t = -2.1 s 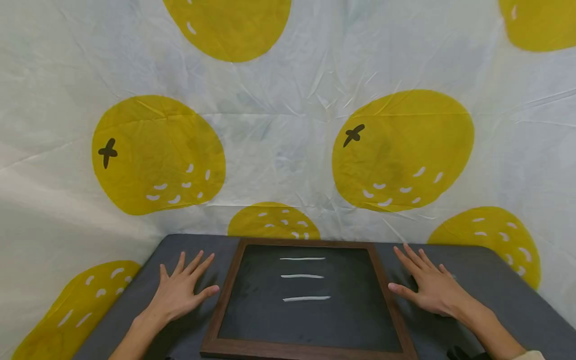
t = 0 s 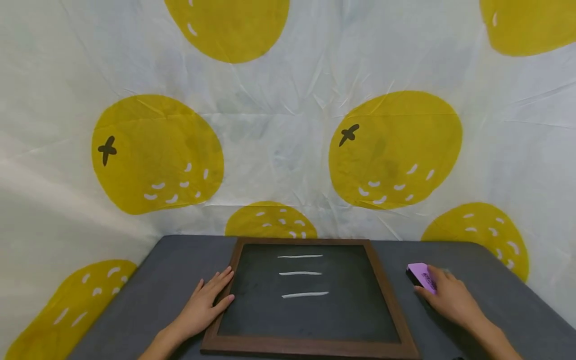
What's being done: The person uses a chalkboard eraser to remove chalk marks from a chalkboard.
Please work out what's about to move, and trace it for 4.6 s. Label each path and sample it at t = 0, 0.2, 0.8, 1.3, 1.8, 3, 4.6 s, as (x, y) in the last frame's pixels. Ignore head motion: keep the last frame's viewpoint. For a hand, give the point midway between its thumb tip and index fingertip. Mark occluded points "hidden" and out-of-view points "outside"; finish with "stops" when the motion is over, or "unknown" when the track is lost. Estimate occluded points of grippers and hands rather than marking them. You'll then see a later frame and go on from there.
purple chalkboard eraser: (422, 278) (421, 278) (422, 275) (421, 275) (417, 263) (345, 249) (323, 248)
right hand: (430, 278) (430, 278) (431, 277) (430, 276) (425, 264) (352, 251) (331, 251)

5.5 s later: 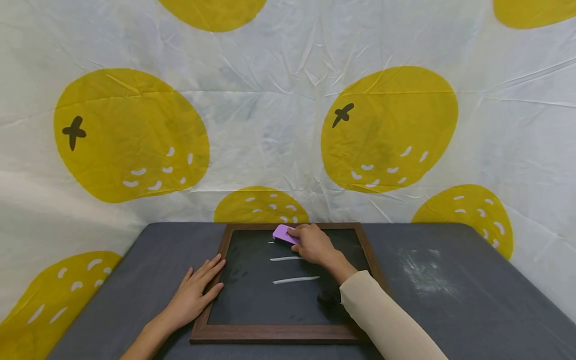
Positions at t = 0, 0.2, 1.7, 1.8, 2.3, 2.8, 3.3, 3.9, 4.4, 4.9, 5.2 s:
purple chalkboard eraser: (288, 236) (283, 236) (311, 237) (312, 236) (302, 235) (283, 235) (273, 242) (279, 252) (303, 248) (323, 243) (318, 241)
right hand: (295, 240) (290, 240) (319, 241) (320, 242) (307, 245) (290, 241) (283, 247) (288, 259) (314, 255) (330, 256) (318, 255)

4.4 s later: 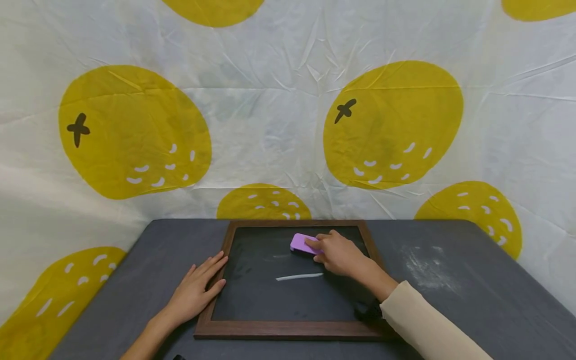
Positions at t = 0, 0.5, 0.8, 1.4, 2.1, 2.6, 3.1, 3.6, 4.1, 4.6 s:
purple chalkboard eraser: (306, 244) (326, 238) (320, 237) (286, 238) (275, 248) (306, 239) (317, 237) (338, 248) (334, 260) (329, 260)
right hand: (316, 251) (333, 251) (321, 251) (289, 253) (285, 257) (315, 246) (324, 243) (342, 252) (336, 267) (328, 266)

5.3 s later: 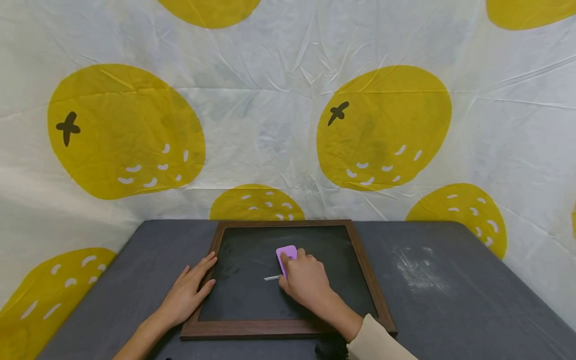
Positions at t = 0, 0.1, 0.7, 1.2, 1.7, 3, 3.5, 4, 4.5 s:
purple chalkboard eraser: (288, 260) (282, 260) (264, 268) (275, 276) (303, 268) (269, 264) (261, 284) (305, 268) hidden
right hand: (288, 269) (282, 269) (265, 282) (281, 287) (309, 279) (268, 274) (268, 296) (314, 279) unknown

